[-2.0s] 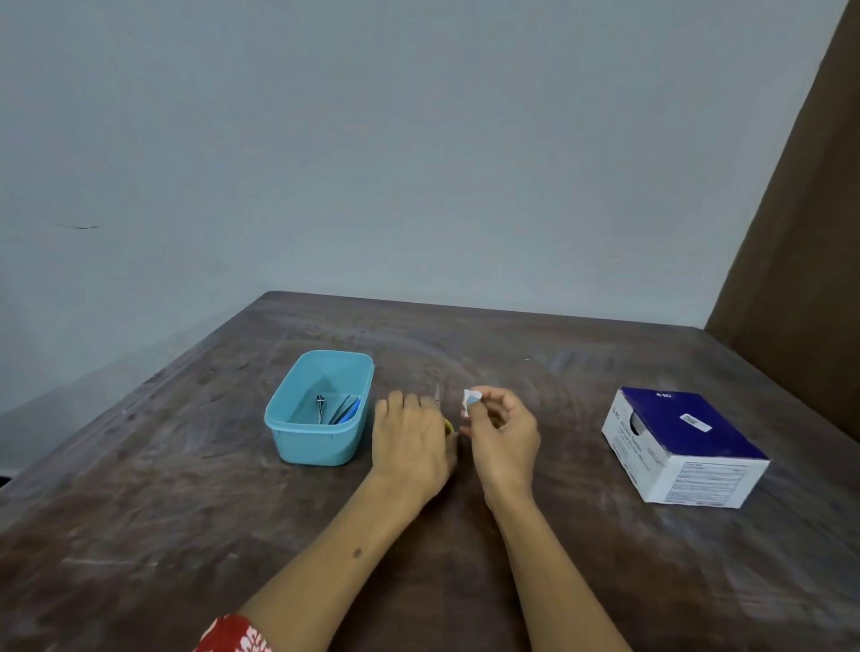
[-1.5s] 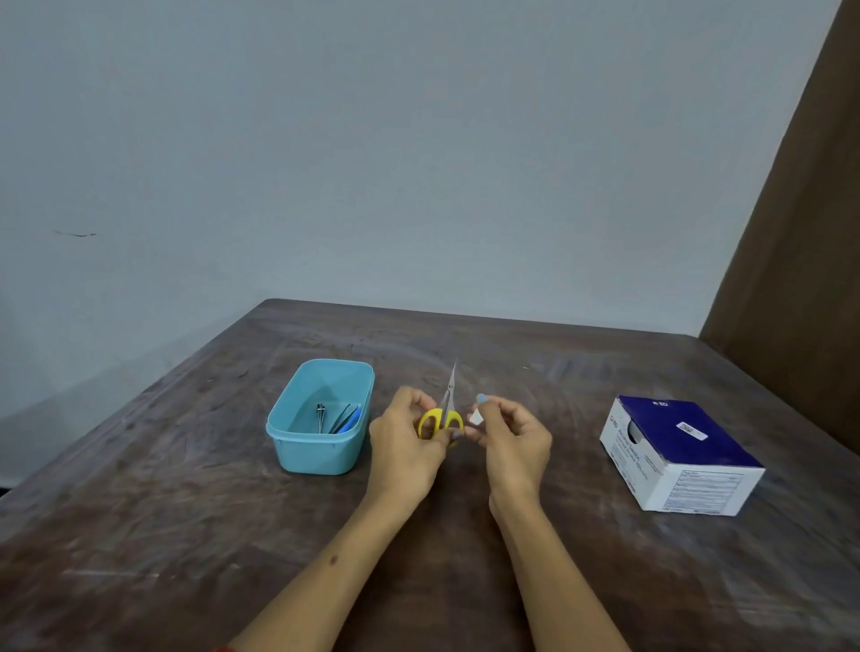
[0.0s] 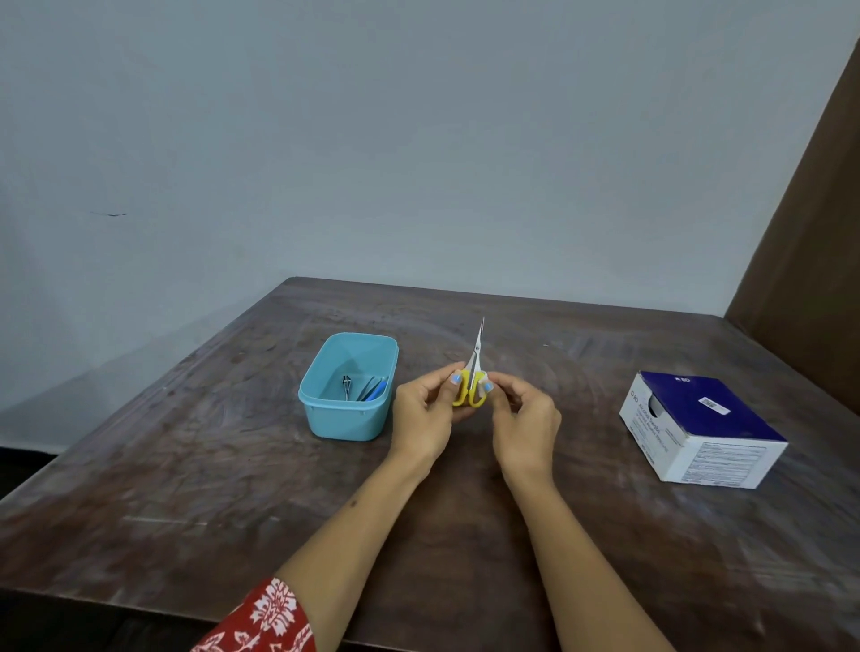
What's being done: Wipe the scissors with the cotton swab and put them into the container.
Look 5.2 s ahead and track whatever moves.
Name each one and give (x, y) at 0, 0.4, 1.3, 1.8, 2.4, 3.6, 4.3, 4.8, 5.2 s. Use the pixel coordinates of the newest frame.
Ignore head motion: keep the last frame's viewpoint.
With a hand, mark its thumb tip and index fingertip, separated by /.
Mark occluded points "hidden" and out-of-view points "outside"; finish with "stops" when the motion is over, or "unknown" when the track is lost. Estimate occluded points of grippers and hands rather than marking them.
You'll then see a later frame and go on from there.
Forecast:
yellow-handled scissors: (474, 368) (473, 370) (469, 361) (469, 359) (481, 374) (476, 369) (482, 380) (484, 394) (487, 394)
white cotton swab: hidden hidden (482, 383) (468, 382) (479, 375) (468, 387) (483, 375) (490, 373) (493, 371)
left hand: (458, 379)/(465, 365) (460, 380)/(465, 366) (454, 374)/(462, 367) (457, 372)/(470, 369) (470, 389)/(487, 377) (465, 390)/(476, 377) (480, 400)/(482, 384) (486, 408)/(486, 397) (484, 408)/(487, 397)
right hand: (493, 386)/(487, 369) (494, 386)/(487, 370) (489, 382)/(486, 376) (472, 389)/(469, 375) (488, 381)/(485, 369) (472, 394)/(471, 389) (486, 386)/(484, 376) (491, 384)/(491, 369) (497, 376)/(495, 369)

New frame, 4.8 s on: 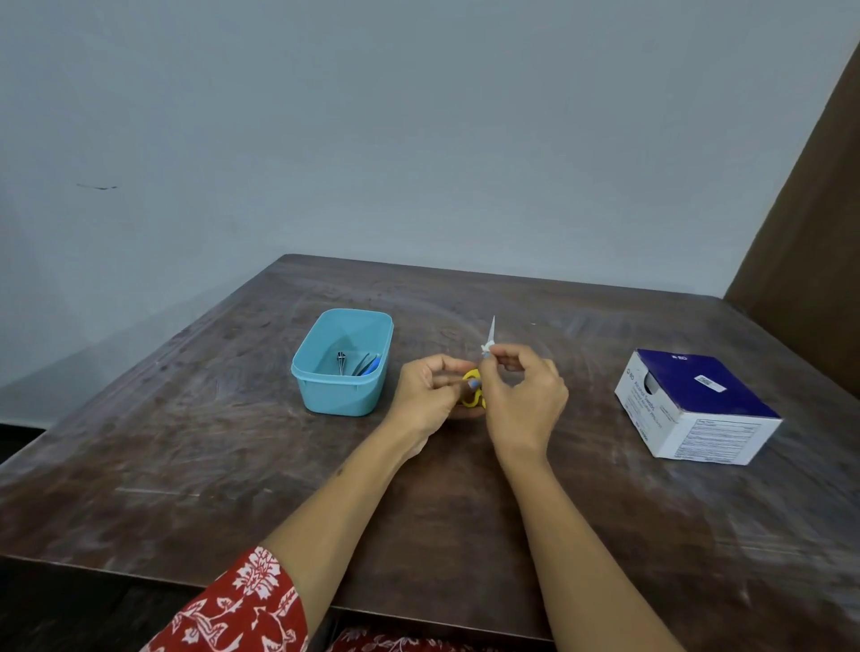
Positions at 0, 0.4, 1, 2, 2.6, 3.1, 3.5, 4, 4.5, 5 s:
yellow-handled scissors: (480, 370) (483, 369) (497, 387) (504, 382) (481, 354) (482, 359) (489, 373) (491, 378) (482, 362) (473, 353)
white cotton swab: (486, 348) (489, 346) (511, 341) (529, 346) (483, 343) (485, 347) (494, 346) (500, 341) (486, 349) (477, 360)
left hand: (481, 383)/(482, 372) (479, 383)/(482, 372) (488, 397)/(492, 386) (516, 414)/(499, 369) (477, 367)/(488, 351) (479, 383)/(490, 353) (486, 391)/(498, 364) (481, 390)/(491, 372) (477, 378)/(485, 357) (464, 369)/(473, 346)
right hand: (487, 359)/(487, 344) (493, 352)/(491, 344) (518, 346)/(516, 340) (531, 349)/(539, 346) (491, 350)/(486, 338) (488, 356)/(487, 345) (498, 352)/(497, 344) (506, 349)/(502, 339) (493, 355)/(488, 346) (485, 367)/(479, 358)

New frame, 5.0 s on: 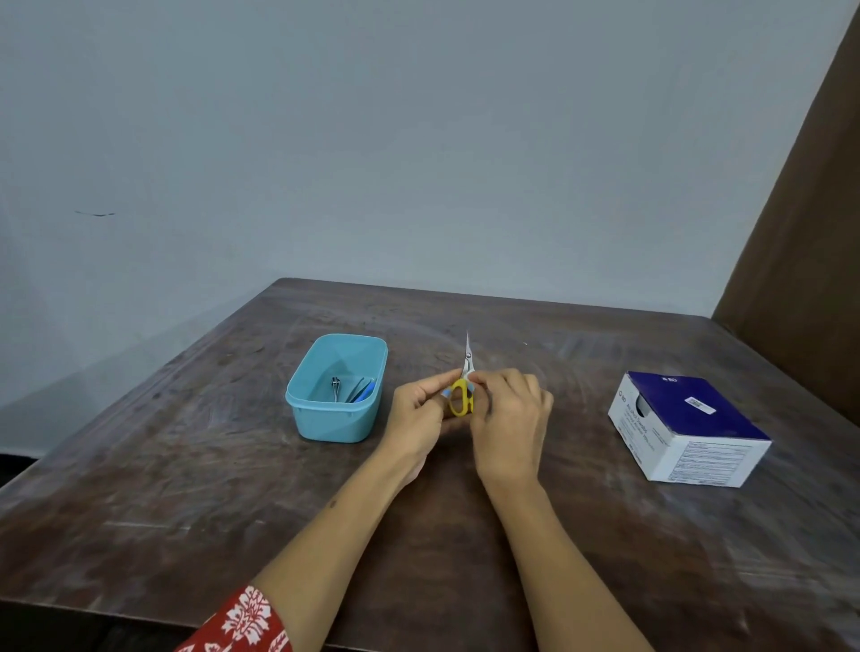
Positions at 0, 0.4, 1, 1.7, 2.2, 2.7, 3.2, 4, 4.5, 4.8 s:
white cotton swab: (470, 384) (470, 385) (454, 397) (468, 383) (480, 394) (472, 398) (456, 392) (454, 385) (462, 384) (454, 405)
right hand: (479, 391)/(473, 382) (477, 390)/(471, 383) (454, 405)/(458, 404) (477, 387)/(475, 377) (492, 391)/(484, 383) (471, 394)/(473, 400) (458, 398)/(458, 398) (457, 394)/(455, 387) (464, 401)/(464, 397) (454, 412)/(460, 415)

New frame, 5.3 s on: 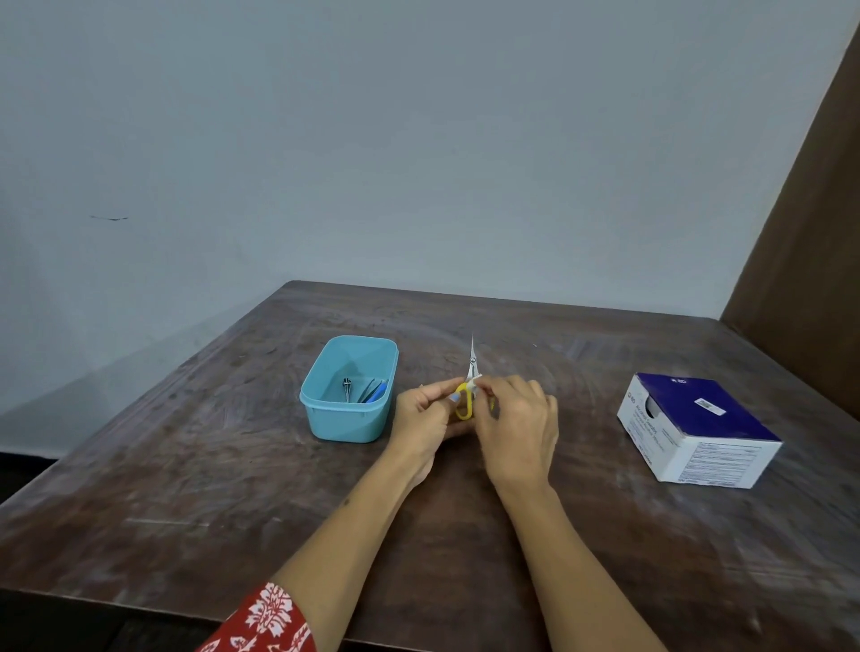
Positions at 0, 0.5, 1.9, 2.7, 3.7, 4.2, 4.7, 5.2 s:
white cotton swab: (474, 382) (481, 382) (469, 383) (467, 389) (466, 401) (489, 379) (496, 383) (496, 375)
left hand: (463, 397)/(473, 380) (462, 397)/(470, 380) (463, 395)/(470, 379) (461, 393)/(468, 379) (459, 396)/(469, 376) (479, 402)/(486, 382) stops
right hand: (479, 398)/(477, 393) (487, 394)/(485, 387) (472, 401)/(472, 394) (470, 403)/(470, 399) (463, 404)/(470, 408) (491, 385)/(487, 375) stops

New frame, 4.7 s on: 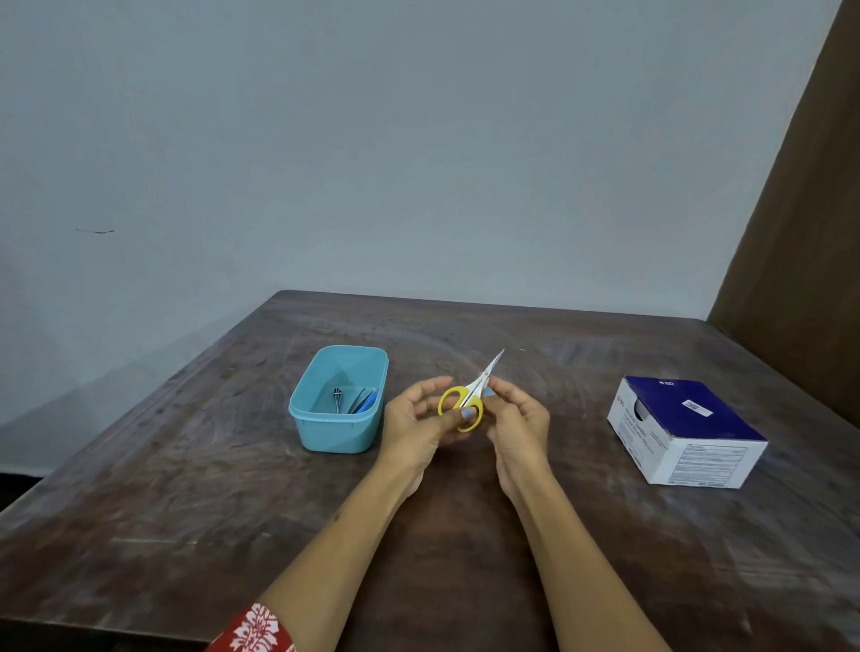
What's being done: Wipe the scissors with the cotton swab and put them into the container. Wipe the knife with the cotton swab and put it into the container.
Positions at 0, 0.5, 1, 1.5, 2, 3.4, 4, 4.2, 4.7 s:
yellow-handled scissors: (472, 394) (470, 397) (468, 398) (476, 405) (480, 410) (350, 382) (335, 398) (330, 403) (330, 403)
small blue-handled knife: (411, 409) (411, 409) (411, 409) (411, 409) (411, 409) (411, 409) (411, 409) (419, 400) (438, 382)
left hand: (475, 413)/(458, 383) (472, 413)/(454, 398) (473, 413)/(468, 399) (478, 421)/(475, 408) (483, 427)/(480, 413) (337, 386)/(331, 378) (328, 380)/(336, 368) (392, 386)/(406, 388) (419, 424)/(430, 418)
right hand: (483, 396)/(479, 380) (484, 393)/(481, 377) (470, 393)/(476, 379) (477, 387)/(489, 372) (488, 383)/(498, 368) (489, 387)/(496, 379) (484, 388)/(491, 381) (487, 388)/(493, 380) (490, 395)/(479, 374)

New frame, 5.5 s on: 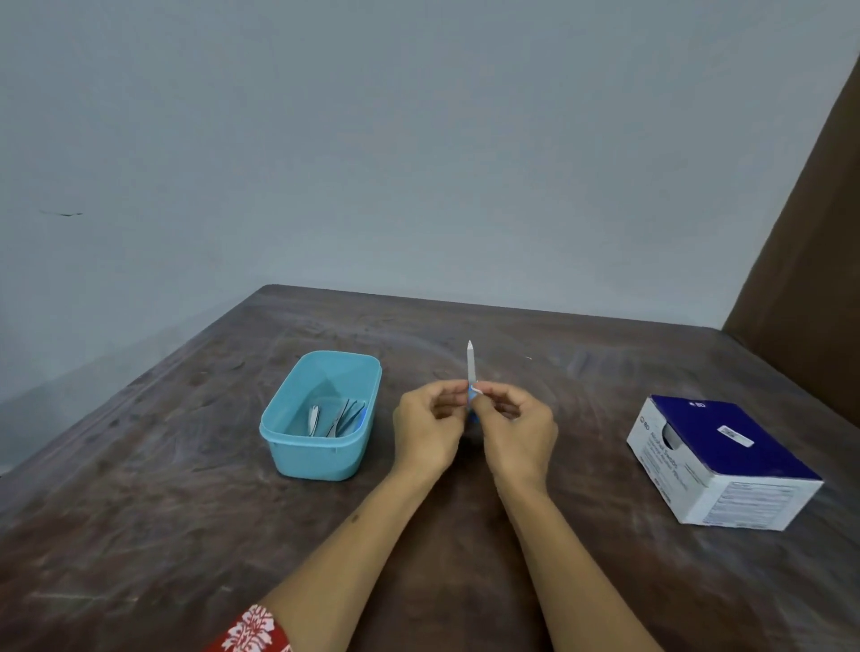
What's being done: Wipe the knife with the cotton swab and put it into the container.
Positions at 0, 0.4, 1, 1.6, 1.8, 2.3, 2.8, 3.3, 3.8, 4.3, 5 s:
white cotton swab: (476, 393) (467, 391) (467, 402) (466, 409) (461, 419) (466, 407) (465, 418) (466, 416) (462, 408) stops
small blue-handled knife: (472, 375) (464, 378) (470, 377) (463, 391) stops
left hand: (463, 409)/(474, 385) (452, 410)/(467, 382) (450, 406)/(464, 376) (463, 379)/(467, 367) (461, 377)/(467, 368) (465, 380)/(473, 372) (463, 380)/(469, 369) stops
right hand: (475, 394)/(475, 382) (479, 392)/(472, 385) (468, 399)/(464, 398) (469, 408)/(460, 409) (467, 420)/(458, 423) (470, 411)/(465, 408) (471, 412)/(467, 412) (466, 411)/(466, 395) (465, 404)/(467, 405) (465, 407)/(489, 371) (469, 409)/(483, 374)

